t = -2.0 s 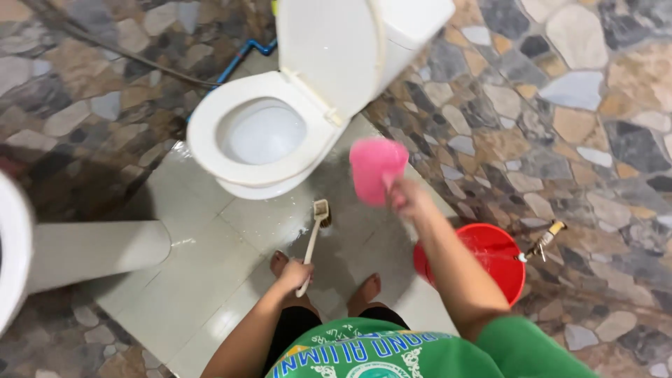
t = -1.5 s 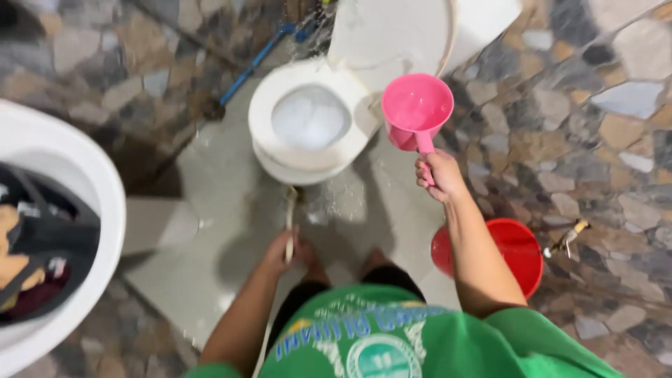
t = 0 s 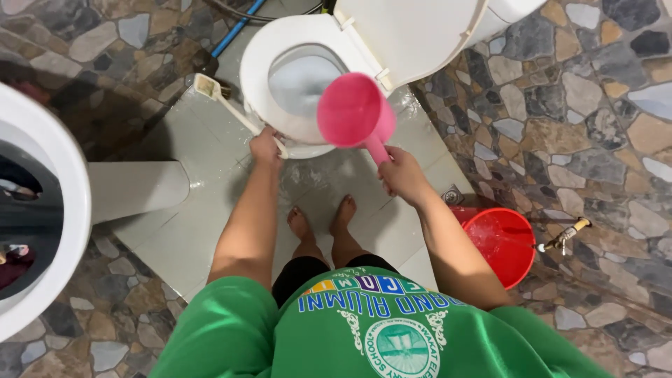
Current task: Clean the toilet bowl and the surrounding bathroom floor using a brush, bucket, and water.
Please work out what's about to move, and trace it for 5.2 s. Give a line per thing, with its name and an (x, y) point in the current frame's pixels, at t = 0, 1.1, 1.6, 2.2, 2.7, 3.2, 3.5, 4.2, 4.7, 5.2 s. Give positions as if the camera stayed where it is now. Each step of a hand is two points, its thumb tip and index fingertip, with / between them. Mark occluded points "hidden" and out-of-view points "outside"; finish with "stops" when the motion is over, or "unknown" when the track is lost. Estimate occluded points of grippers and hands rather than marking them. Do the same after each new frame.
pink plastic dipper: (356, 112) (442, 166) (472, 225) (477, 243) (472, 230) (460, 198) (410, 129) (353, 123) (352, 64) (357, 105)
long-handled cream toilet brush: (237, 113) outside (366, 142) (386, 170) (395, 215) (363, 190) (327, 188) (240, 144) (240, 148) (256, 143)
white toilet seat: (307, 78) outside outside stops
left hand: (273, 126)/(276, 128) outside (379, 172)/(378, 175) (372, 228)/(366, 214) (373, 246)/(371, 236) (345, 233)/(342, 220) (316, 233)/(311, 217) (261, 208)/(247, 195) (258, 209)/(244, 196) (268, 206)/(255, 191)
right hand: (384, 162)/(378, 150) (443, 192)/(439, 194) (453, 243)/(450, 243) (452, 254)/(459, 257) (456, 259)/(455, 258) (453, 226)/(454, 231) (422, 155)/(423, 161) (361, 141)/(370, 147) (343, 89)/(345, 96) (355, 153)/(360, 139)

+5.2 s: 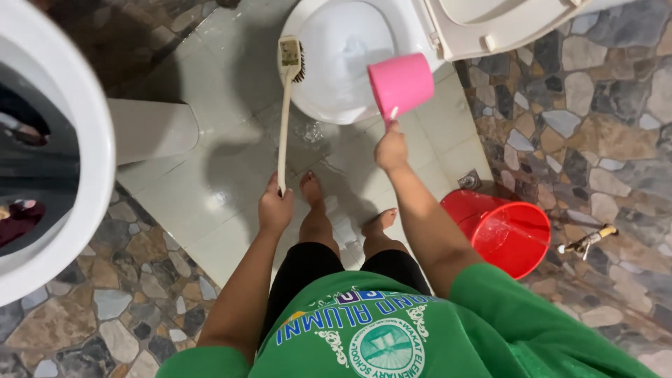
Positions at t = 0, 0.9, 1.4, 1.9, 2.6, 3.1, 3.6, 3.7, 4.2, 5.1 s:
pink plastic dipper: (400, 85) (447, 88) (447, 80) (443, 84) (433, 69) (414, 68) (420, 93) (429, 113) (488, 195) (487, 224)
long-handled cream toilet brush: (285, 116) (348, 109) (408, 132) (423, 140) (426, 127) (398, 117) (353, 130) (342, 130) (406, 154) (411, 204)
left hand: (290, 189)/(277, 169) (376, 142)/(372, 146) (509, 25)/outside outside outside (392, 136)/(404, 143) (375, 150)/(382, 157) (367, 157)/(373, 160) (401, 211)/(394, 202) (401, 237)/(394, 232)
right hand: (388, 140)/(396, 125) (396, 173)/(399, 162) (423, 155)/(424, 146) (437, 149)/(433, 151) (438, 148)/(435, 150) (419, 153)/(414, 146) (405, 172)/(406, 164) (407, 182)/(407, 177) (454, 227)/(450, 234) (469, 244)/(467, 246)

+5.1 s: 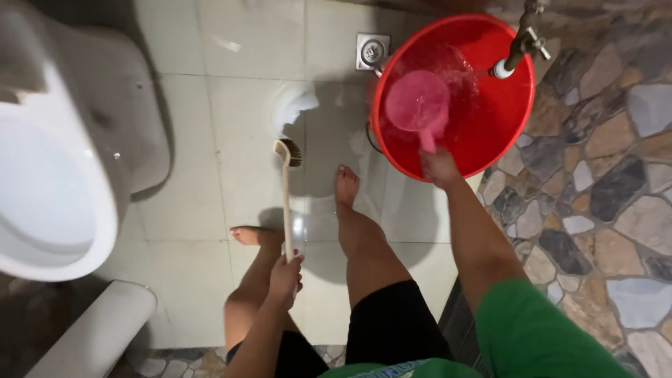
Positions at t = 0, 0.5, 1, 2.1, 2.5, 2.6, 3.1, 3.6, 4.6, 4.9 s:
pink plastic dipper: (418, 104) (342, 163) (5, 207) outside (96, 191) (101, 210) (251, 166) (406, 133) (393, 160) (337, 244)
long-handled cream toilet brush: (287, 205) (231, 238) (145, 316) (139, 333) (149, 325) (151, 323) (185, 308) (241, 249) (262, 231) (244, 237)
left hand: (302, 258)/(300, 252) (266, 293)/(268, 281) (205, 341)/(207, 329) (192, 363)/(196, 351) (199, 358)/(203, 345) (200, 357)/(204, 344) (224, 347)/(226, 341) (261, 299)/(261, 298) (274, 267)/(279, 264) (265, 257)/(269, 255)
right hand: (421, 152)/(423, 155) (370, 243)/(371, 231) (95, 235)/(95, 239) (2, 224)/(4, 240) (145, 232)/(152, 217) (156, 251)/(159, 236) (271, 225)/(277, 224) (399, 187)/(405, 181) (404, 207)/(407, 210) (370, 298)/(375, 289)

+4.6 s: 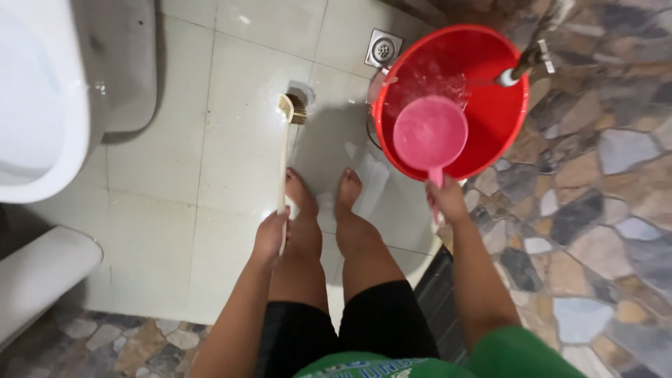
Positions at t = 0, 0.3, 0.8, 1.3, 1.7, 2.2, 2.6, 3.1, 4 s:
pink plastic dipper: (430, 134) (376, 196) (270, 244) (330, 213) (236, 260) (81, 340) (54, 354) (21, 344) outside
long-handled cream toilet brush: (284, 171) (274, 164) (214, 217) (204, 284) (204, 336) (135, 377) outside (10, 348) outside
left hand: (287, 211)/(291, 211) (282, 199)/(287, 198) (221, 239)/(225, 240) (221, 315)/(226, 310) (218, 360)/(224, 357) outside outside outside outside
right hand: (429, 182)/(430, 186) (398, 256)/(402, 248) (320, 305)/(321, 294) (351, 248)/(355, 240) (276, 286)/(276, 272) (122, 346)/(133, 341) (83, 361)/(91, 353) (42, 352)/(54, 344) outside

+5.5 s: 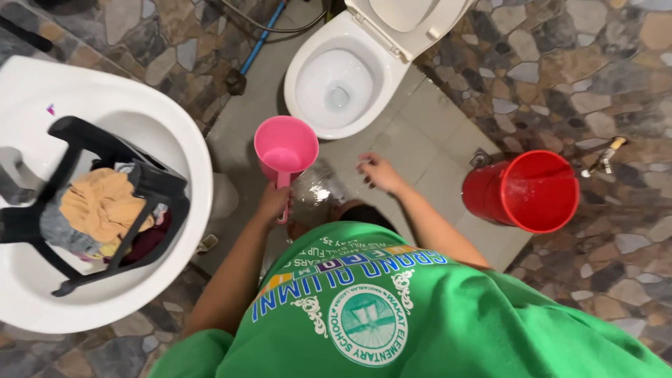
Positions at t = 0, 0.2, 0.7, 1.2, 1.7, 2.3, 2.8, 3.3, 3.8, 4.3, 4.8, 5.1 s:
pink plastic dipper: (286, 149) (282, 140) (298, 115) (295, 135) (295, 193) (306, 224) (298, 232) (282, 282) (281, 304) (283, 336) outside outside
white toilet seat: (405, 18) (405, 18) outside outside hidden hidden (378, 147) hidden hidden hidden hidden hidden
white toilet lid: (406, 9) (406, 9) outside outside (333, 70) (355, 115) stops
magenta detergent pouch: hidden hidden hidden hidden hidden hidden outside outside outside outside (90, 367) outside
left hand: (290, 190)/(289, 186) (288, 179)/(286, 179) (309, 153)/(310, 155) (312, 162)/(313, 166) (319, 213)/(322, 215) (335, 243)/(337, 245) (327, 249)/(324, 252) (322, 290)/(318, 291) (327, 312)/(322, 310) (327, 333)/(324, 329) (260, 367)/(249, 370) (257, 373)/(242, 375)
right hand: (362, 162)/(360, 156) (400, 117)/(400, 116) outside outside (323, 165)/(317, 140) (338, 170)/(331, 154) (248, 166)/(245, 164) (54, 236)/(32, 211) (35, 200)/(5, 140) (61, 252)/(51, 240) (108, 301)/(113, 319) (137, 328)/(130, 330)

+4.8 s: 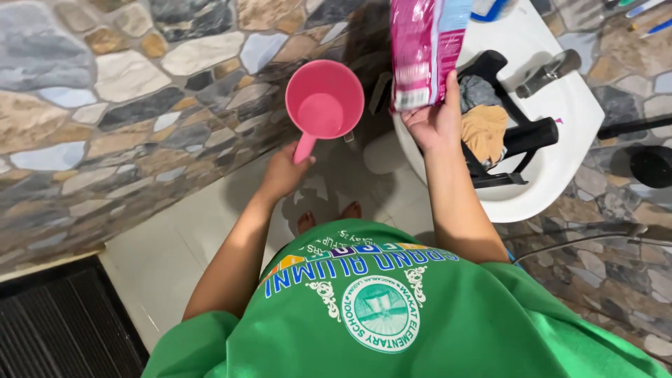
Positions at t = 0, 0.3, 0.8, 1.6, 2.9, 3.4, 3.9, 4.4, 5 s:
pink plastic dipper: (324, 102) (329, 95) (327, 100) (327, 107) (336, 102) (363, 92) (409, 76) (451, 42) (463, 35)
magenta detergent pouch: (428, 50) (389, 69) (392, 83) (377, 77) (397, 85) (480, 89) (559, 52) outside outside
left hand: (313, 158)/(307, 145) (316, 156)/(310, 141) (316, 157)/(311, 144) (313, 164)/(306, 150) (322, 162)/(316, 147) (340, 158)/(337, 141) (379, 152)/(377, 138) (413, 116)/(408, 107) (420, 109)/(418, 95)
right hand: (452, 70)/(429, 66) (425, 85)/(414, 75) (413, 88)/(432, 73) (395, 83)/(413, 67) (427, 101)/(422, 97) (450, 114)/(442, 116) (498, 103)/(499, 82) (555, 15)/(561, 18) outside/(603, 2)

